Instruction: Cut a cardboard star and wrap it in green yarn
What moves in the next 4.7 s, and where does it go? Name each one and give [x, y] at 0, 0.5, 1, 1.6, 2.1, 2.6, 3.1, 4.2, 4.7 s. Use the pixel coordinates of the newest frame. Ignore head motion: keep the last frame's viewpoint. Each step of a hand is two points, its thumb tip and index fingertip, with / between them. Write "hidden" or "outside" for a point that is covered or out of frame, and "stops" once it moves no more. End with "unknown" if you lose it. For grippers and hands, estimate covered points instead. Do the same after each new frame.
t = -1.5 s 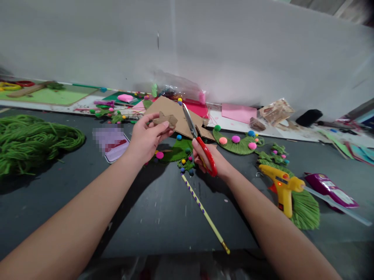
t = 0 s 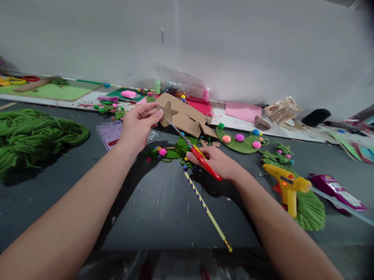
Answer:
small cardboard star: [168, 112] [168, 112] [167, 112] [166, 111] [168, 113] [168, 112] [168, 112] [172, 115] [175, 117]
red-handled scissors: [195, 152] [193, 152] [194, 151] [193, 151] [194, 151] [194, 150] [194, 148] [206, 137] [202, 141]
left hand: [164, 112]/[158, 104] [163, 111]/[158, 106] [162, 112]/[157, 107] [163, 112]/[157, 107] [162, 113]/[157, 107] [164, 113]/[157, 108] [164, 113]/[159, 108] [176, 121]/[173, 118] [180, 121]/[176, 121]
right hand: [186, 159]/[204, 164] [186, 159]/[203, 166] [186, 158]/[203, 165] [186, 159]/[204, 164] [186, 158]/[203, 164] [189, 161]/[200, 165] [194, 161]/[202, 165] [196, 139]/[204, 153] [193, 147]/[205, 157]

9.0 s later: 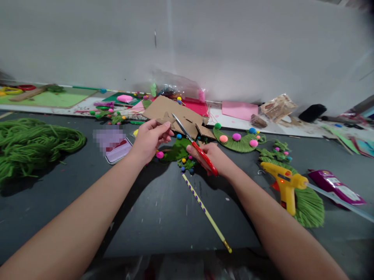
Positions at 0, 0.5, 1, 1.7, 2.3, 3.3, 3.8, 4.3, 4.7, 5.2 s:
left hand: [173, 124]/[170, 128] [174, 123]/[173, 125] [174, 122]/[172, 125] [175, 123]/[171, 129] [176, 123]/[172, 128] [175, 123]/[172, 127] [173, 122]/[170, 124] [172, 125]/[161, 119] [174, 125]/[164, 122] [177, 127]/[171, 123]

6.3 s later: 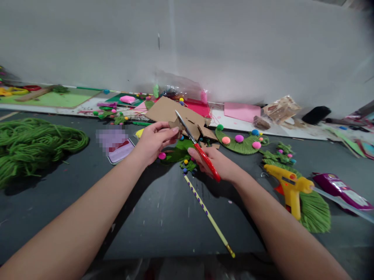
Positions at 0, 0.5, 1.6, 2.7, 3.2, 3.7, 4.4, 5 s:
small cardboard star: [175, 126] [175, 125] [168, 122] [169, 120] [169, 122] [169, 122] [166, 123] [167, 124]
left hand: [181, 129]/[174, 130] [181, 129]/[175, 130] [177, 126]/[169, 120] [173, 123]/[166, 119] [173, 125]/[165, 118] [173, 123]/[166, 119] [172, 119]/[169, 121] [175, 120]/[170, 129]
right hand: [189, 154]/[203, 161] [188, 155]/[203, 163] [189, 151]/[203, 164] [189, 150]/[199, 163] [189, 149]/[198, 164] [192, 147]/[197, 164] [189, 152]/[199, 165] [187, 156]/[201, 165]

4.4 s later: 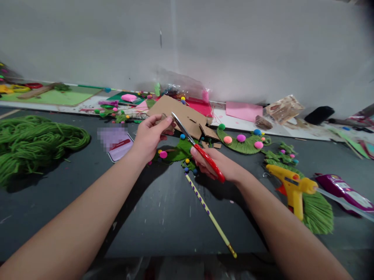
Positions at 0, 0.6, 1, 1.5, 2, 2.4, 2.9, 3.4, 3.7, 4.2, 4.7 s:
left hand: [175, 118]/[171, 120] [178, 118]/[172, 127] [178, 119]/[171, 129] [177, 119]/[171, 128] [179, 119]/[172, 128] [178, 119]/[173, 126] [174, 122]/[166, 115] [173, 122]/[170, 113] stops
right hand: [191, 151]/[201, 164] [189, 155]/[202, 164] [190, 155]/[202, 164] [190, 155]/[202, 164] [189, 154]/[207, 165] [188, 152]/[208, 169] [191, 151]/[204, 166] [192, 150]/[206, 166] stops

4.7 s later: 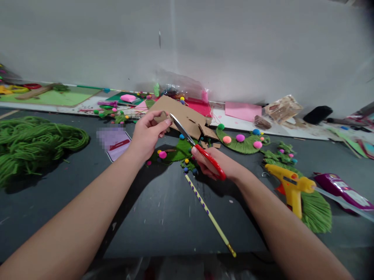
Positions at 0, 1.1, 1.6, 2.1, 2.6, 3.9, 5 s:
small cardboard star: [164, 118] [167, 121] [169, 120] [170, 120] [171, 123] [171, 125] [167, 119]
left hand: [173, 122]/[170, 115] [173, 120]/[166, 116] [174, 120]/[168, 118] [175, 120]/[167, 120] [179, 123]/[173, 124] [180, 124]/[175, 126] [174, 122]/[169, 116]
right hand: [188, 153]/[207, 167] [190, 147]/[199, 166] [193, 145]/[198, 168] [192, 149]/[197, 168] [192, 148]/[197, 167] [188, 150]/[200, 168] [190, 151]/[201, 169]

